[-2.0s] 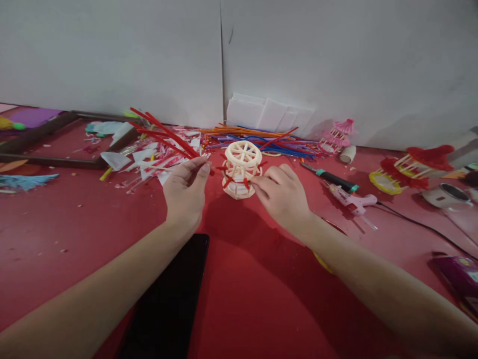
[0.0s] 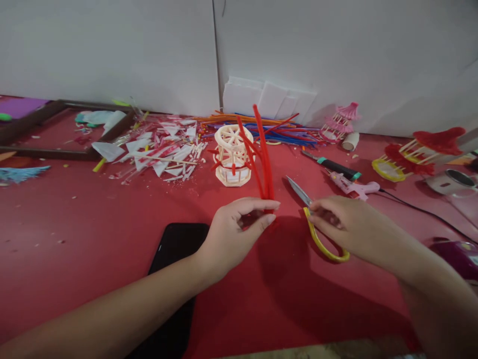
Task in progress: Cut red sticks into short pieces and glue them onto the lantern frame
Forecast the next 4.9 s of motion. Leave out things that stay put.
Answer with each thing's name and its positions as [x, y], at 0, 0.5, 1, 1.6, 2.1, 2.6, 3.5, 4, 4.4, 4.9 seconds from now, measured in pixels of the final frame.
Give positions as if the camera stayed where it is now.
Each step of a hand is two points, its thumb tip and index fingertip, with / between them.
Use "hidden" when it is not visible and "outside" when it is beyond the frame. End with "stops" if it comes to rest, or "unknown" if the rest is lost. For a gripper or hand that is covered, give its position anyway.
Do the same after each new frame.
bunch of red pipe-cleaner sticks: [262, 165] [272, 177] [277, 188] [279, 193] [282, 194] [280, 191] [271, 180] [270, 173] [267, 171] [273, 170]
scissors with yellow and red handles: [317, 216] [321, 215] [348, 249] [339, 249] [338, 249] [335, 247] [341, 234] [326, 214] [339, 212] [339, 212]
left hand: [274, 219]/[279, 208] [272, 223]/[281, 215] [278, 231]/[282, 222] [283, 238]/[284, 226] [283, 242]/[286, 229] [284, 238]/[286, 226] [279, 233]/[281, 210] [272, 226]/[278, 208] [272, 227]/[279, 205] [280, 231]/[284, 208]
right hand: [311, 218]/[310, 220] [337, 229]/[339, 227] [348, 270]/[363, 262] [342, 271]/[358, 261] [342, 274]/[353, 264] [337, 269]/[345, 261] [330, 251]/[353, 244] [331, 228]/[339, 227] [280, 219]/[275, 217] [281, 227]/[285, 233]

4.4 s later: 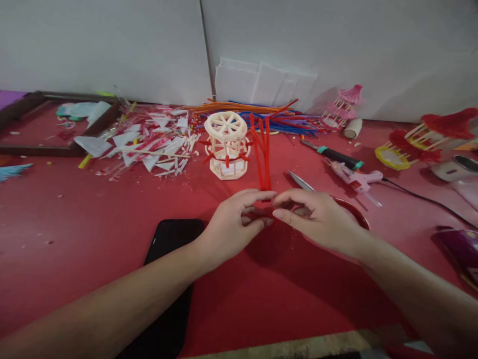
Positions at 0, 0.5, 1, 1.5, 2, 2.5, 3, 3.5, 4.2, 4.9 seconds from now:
bunch of red pipe-cleaner sticks: [264, 163] [270, 161] [272, 164] [269, 171] [292, 175] [314, 182] [310, 195] [290, 183] [265, 180] [271, 182]
left hand: [269, 221]/[277, 198] [278, 225]/[281, 201] [279, 225]/[281, 205] [269, 209]/[279, 203] [268, 236]/[294, 225] [285, 234]/[281, 223] [294, 241]/[270, 231] [286, 234]/[273, 210] [281, 215]/[273, 207] [283, 221]/[269, 211]
right hand: [277, 212]/[272, 211] [279, 221]/[282, 227] [284, 204]/[286, 200] [285, 209]/[277, 201] [291, 206]/[285, 215] [284, 207]/[283, 212] [286, 232]/[285, 233] [273, 227]/[274, 226] [282, 226]/[278, 223] [279, 228]/[277, 226]

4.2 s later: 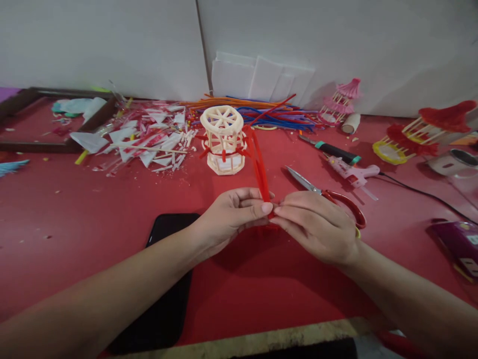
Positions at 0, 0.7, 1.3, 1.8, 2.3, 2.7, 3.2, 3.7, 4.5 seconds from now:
bunch of red pipe-cleaner sticks: [261, 175] [266, 176] [257, 174] [234, 167] [241, 167] [244, 168] [256, 157] [264, 155] [261, 171]
left hand: [276, 208]/[268, 201] [278, 214]/[265, 205] [278, 216]/[265, 208] [274, 212]/[270, 205] [281, 221]/[274, 222] [278, 211]/[266, 208] [270, 211]/[277, 213] [274, 209]/[276, 196] [272, 207]/[268, 193]
right hand: [277, 219]/[273, 216] [274, 221]/[272, 219] [274, 223]/[272, 219] [270, 217]/[272, 217] [270, 227]/[278, 230] [283, 212]/[285, 230] [277, 215]/[279, 231] [273, 214]/[273, 225] [293, 214]/[287, 204]

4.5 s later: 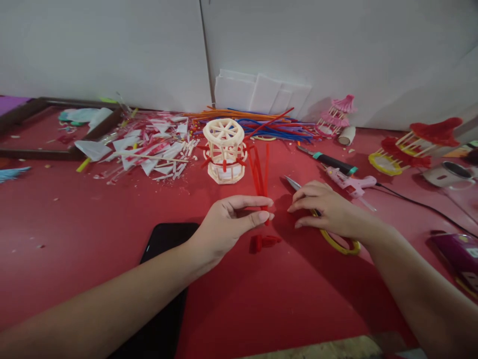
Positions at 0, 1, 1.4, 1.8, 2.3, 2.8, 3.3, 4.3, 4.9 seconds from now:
left hand: [272, 217]/[269, 203] [274, 218]/[259, 195] [277, 221]/[260, 197] [276, 220]/[261, 196] [277, 223]/[264, 200] [277, 220]/[260, 198] [276, 219]/[267, 200] [275, 218]/[267, 197] [279, 223]/[270, 205]
right hand: [294, 224]/[287, 213] [270, 231]/[266, 213] [273, 232]/[268, 215] [274, 231]/[265, 214] [277, 228]/[262, 215] [280, 231]/[270, 219] [279, 235]/[271, 226] [280, 229]/[275, 227] [270, 233]/[268, 245]

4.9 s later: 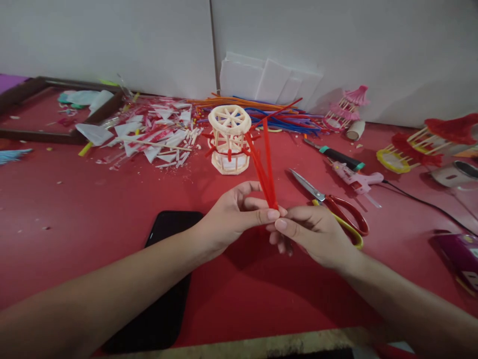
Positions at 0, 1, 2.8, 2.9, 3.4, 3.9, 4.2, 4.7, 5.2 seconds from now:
bunch of red pipe-cleaner sticks: [266, 173] [277, 160] [280, 182] [281, 184] [285, 188] [286, 188] [288, 191] [289, 192] [274, 173]
scissors with yellow and red handles: [329, 203] [329, 203] [351, 243] [347, 244] [338, 242] [335, 244] [338, 246] [337, 248] [344, 218]
left hand: [284, 215]/[275, 197] [283, 211]/[285, 203] [275, 220]/[279, 209] [275, 223]/[280, 211] [279, 229]/[284, 216] [280, 231]/[284, 218] [282, 234]/[285, 221] [280, 235]/[285, 221] [277, 223]/[278, 200]
right hand: [274, 224]/[271, 236] [273, 220]/[279, 237] [349, 266]/[366, 254] [348, 266]/[366, 252] [339, 265]/[358, 250] [335, 261]/[351, 258] [337, 271]/[351, 266] [333, 271]/[352, 261] [334, 235]/[361, 236]

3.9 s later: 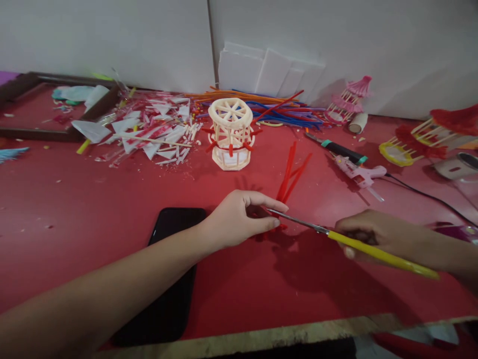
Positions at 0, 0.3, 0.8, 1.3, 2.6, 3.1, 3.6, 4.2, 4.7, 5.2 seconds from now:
bunch of red pipe-cleaner sticks: [288, 182] [290, 186] [291, 187] [276, 168] [291, 174] [316, 168] [309, 171] [294, 176] [281, 176] [266, 164]
scissors with yellow and red handles: [338, 237] [340, 240] [339, 242] [346, 212] [355, 215] stops
left hand: [283, 226]/[286, 212] [284, 228]/[288, 216] [283, 229]/[288, 215] [280, 218]/[280, 194] [282, 235]/[292, 222] [280, 221]/[274, 195] [273, 204]/[278, 207] [287, 215]/[275, 197] [284, 213]/[270, 194] [287, 207]/[264, 198]
right hand: [337, 254]/[353, 251] [340, 264]/[353, 258] [335, 263]/[354, 254] [336, 228]/[363, 229] [282, 203]/[273, 200] [298, 177]/[296, 183] [293, 182]/[291, 190] [278, 202]/[275, 205] [278, 205]/[277, 200] [278, 215]/[276, 216]

